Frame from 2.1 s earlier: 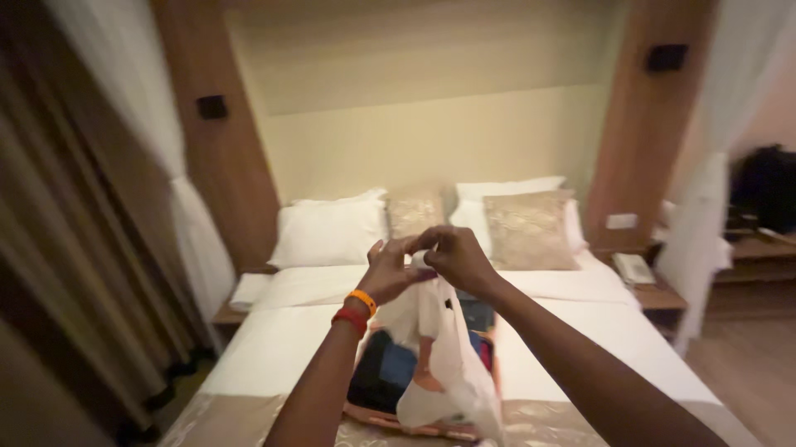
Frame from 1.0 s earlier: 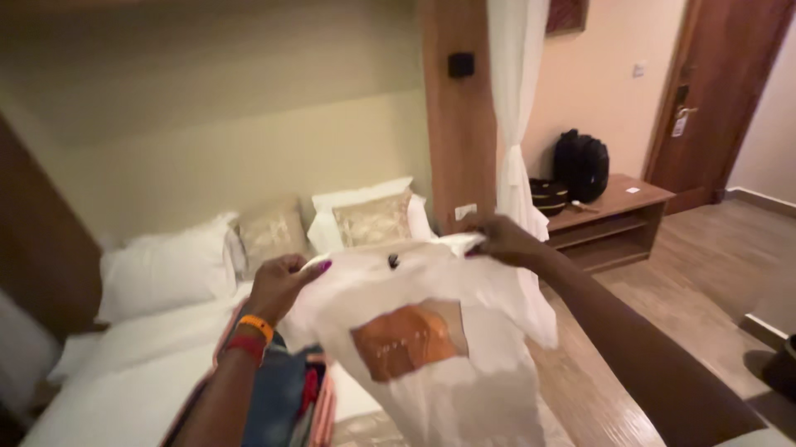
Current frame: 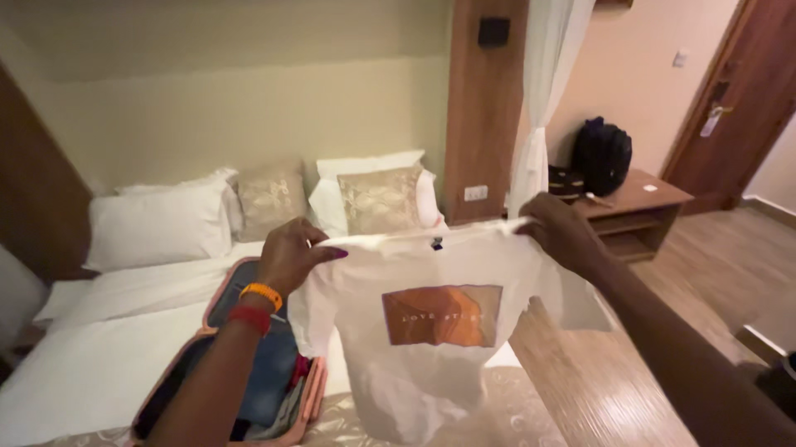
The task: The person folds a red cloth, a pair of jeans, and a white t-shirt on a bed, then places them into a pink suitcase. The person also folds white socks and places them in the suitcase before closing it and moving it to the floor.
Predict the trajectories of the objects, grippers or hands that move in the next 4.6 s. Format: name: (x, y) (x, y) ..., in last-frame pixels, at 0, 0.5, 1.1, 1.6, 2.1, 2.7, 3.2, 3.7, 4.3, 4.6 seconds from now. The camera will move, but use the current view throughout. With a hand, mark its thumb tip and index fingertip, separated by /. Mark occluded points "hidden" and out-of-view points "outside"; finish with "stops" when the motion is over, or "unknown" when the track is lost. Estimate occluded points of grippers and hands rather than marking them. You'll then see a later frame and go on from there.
white t-shirt with orange print: (435, 329) (432, 328) (443, 336) (437, 350) (444, 357) (456, 383) (464, 395) (467, 417) (468, 404) (476, 394)
left hand: (344, 254)/(324, 246) (346, 290)/(337, 298) (359, 285)/(355, 292) (386, 347)/(378, 346) (404, 418)/(391, 418) outside outside outside (504, 359)/(497, 351) (527, 346)/(512, 332)
right hand: (525, 224)/(529, 220) (544, 267)/(540, 259) (516, 262)/(519, 266) (474, 324)/(479, 313) (509, 389)/(515, 392) (537, 418)/(538, 427) outside outside (549, 407)/(547, 414) (544, 422)/(555, 425)

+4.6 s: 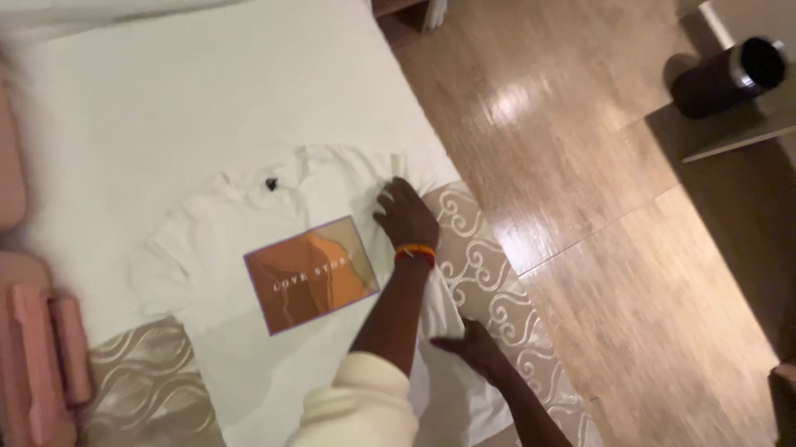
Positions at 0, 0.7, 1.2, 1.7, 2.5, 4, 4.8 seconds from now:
white t-shirt with orange print: (330, 317) (301, 333) (277, 336) (276, 318) (291, 341) (287, 338) (287, 301)
left hand: (418, 205)/(393, 181) (228, 225)/(222, 216) (314, 221)/(297, 182) (303, 209)/(295, 172) (300, 296)/(281, 275) (196, 236)/(164, 230) (247, 208)/(207, 185)
right hand: (434, 336)/(449, 317) (384, 446)/(372, 436) (319, 308)/(315, 273) (316, 305)/(305, 273) outside/(346, 425) (266, 223)/(287, 211) (248, 205)/(249, 163)

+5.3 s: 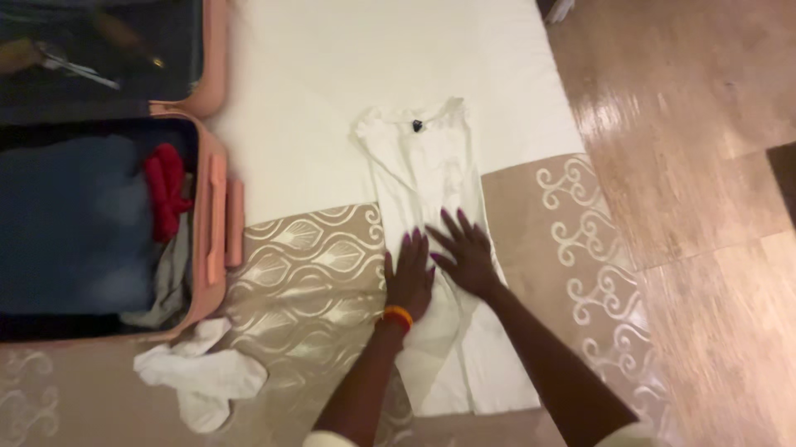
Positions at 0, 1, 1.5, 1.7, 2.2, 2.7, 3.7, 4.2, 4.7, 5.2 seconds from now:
white t-shirt with orange print: (438, 255) (447, 261) (436, 231) (433, 227) (430, 174) (426, 171) (430, 131) (429, 139) (310, 295) (127, 343)
left hand: (434, 269)/(425, 237) (418, 401)/(442, 374) (416, 333)/(419, 326) (388, 217)/(373, 213) (433, 169)/(415, 139) (411, 108)/(398, 74) (380, 158)/(382, 150) (406, 144)/(386, 145) (229, 332)/(238, 302) (20, 371)/(46, 343)
right hand: (435, 255)/(431, 225) (530, 386)/(489, 358) (497, 311)/(496, 292) (476, 216)/(489, 208) (432, 163)/(438, 127) (412, 105)/(410, 71) (485, 135)/(486, 135) (462, 124)/(462, 120) (329, 290)/(326, 265) (111, 334)/(138, 300)

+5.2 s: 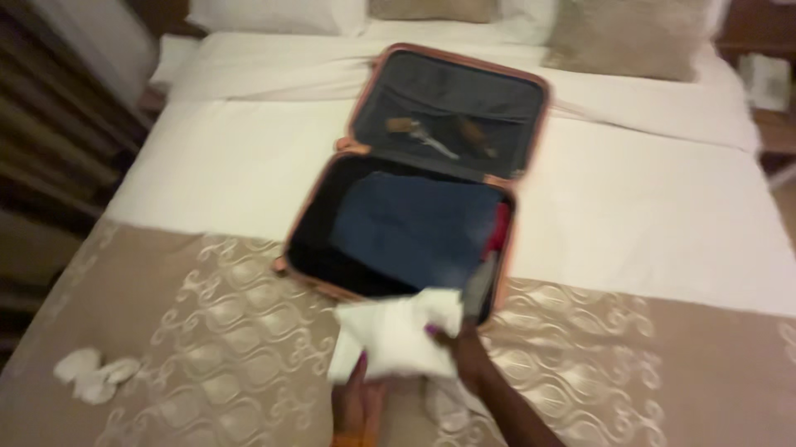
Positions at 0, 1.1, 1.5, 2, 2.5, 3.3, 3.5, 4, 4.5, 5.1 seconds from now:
white t-shirt with orange print: (396, 335) (345, 207) (350, 208) (335, 221) stops
pair of white socks: (448, 404) (448, 404) (448, 404) (448, 404) (434, 363) outside outside outside outside outside
left hand: (369, 331)/(366, 315) (368, 206)/(356, 178) (375, 221)/(358, 195) (379, 326)/(378, 322) (426, 349)/(435, 347) (213, 420)/(233, 355) outside outside outside outside
right hand: (432, 326)/(437, 306) (376, 210)/(393, 182) (380, 224)/(397, 192) (445, 308)/(445, 297) (454, 335)/(448, 327) outside/(396, 422) outside/(331, 431) outside/(376, 444) outside outside

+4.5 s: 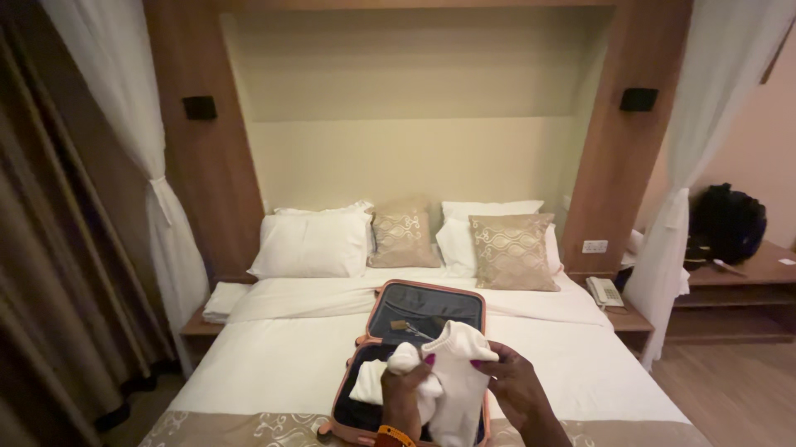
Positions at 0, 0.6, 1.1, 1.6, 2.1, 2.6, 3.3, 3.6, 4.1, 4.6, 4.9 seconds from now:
pair of white socks: (448, 376) (475, 371) (451, 376) (449, 391) (452, 388) (442, 373) (444, 369) (441, 360) (441, 354) (430, 344) (432, 357)
left hand: (431, 351)/(431, 347) (449, 339)/(452, 341) (438, 340)/(425, 332) (426, 355)/(424, 349) (431, 359)/(422, 353) (429, 353)/(408, 335) (420, 344)/(432, 347) (394, 339)/(410, 336) (392, 343)/(399, 344) (441, 368)/(424, 335) (438, 373)/(424, 359)
right hand: (472, 363)/(464, 347) (496, 337)/(484, 330) (461, 341)/(462, 347) (447, 348)/(442, 355) (457, 343)/(454, 349) (452, 325)/(448, 337) (437, 316)/(451, 319) (465, 314)/(489, 320) (467, 308)/(477, 323) (433, 327)/(433, 316) (441, 316)/(441, 306)

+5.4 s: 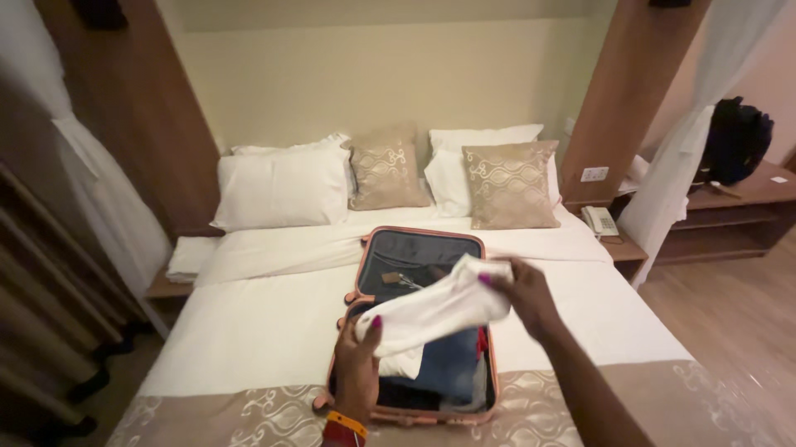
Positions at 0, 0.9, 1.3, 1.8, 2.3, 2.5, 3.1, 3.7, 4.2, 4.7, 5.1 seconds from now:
pair of white socks: (433, 310) (430, 343) (430, 341) (430, 341) (430, 341) (430, 341) (430, 341) (430, 341) (430, 341) (430, 341) hidden
pair of white socks: hidden hidden hidden outside outside outside (302, 400) (477, 388) (513, 439) (491, 434) (493, 437)
left hand: (379, 321)/(378, 314) (417, 345)/(403, 321) (392, 350)/(387, 338) outside outside outside (262, 408)/(275, 401) (426, 373)/(442, 362) (457, 379)/(471, 377) (427, 377)/(441, 367) (429, 369)/(438, 360)
right hand: (483, 279)/(483, 268) (448, 349)/(457, 325) (428, 354)/(438, 327) outside outside outside (343, 424)/(327, 388) (505, 425)/(499, 387) (526, 391)/(515, 382) (490, 390)/(495, 389) (478, 374)/(464, 376)

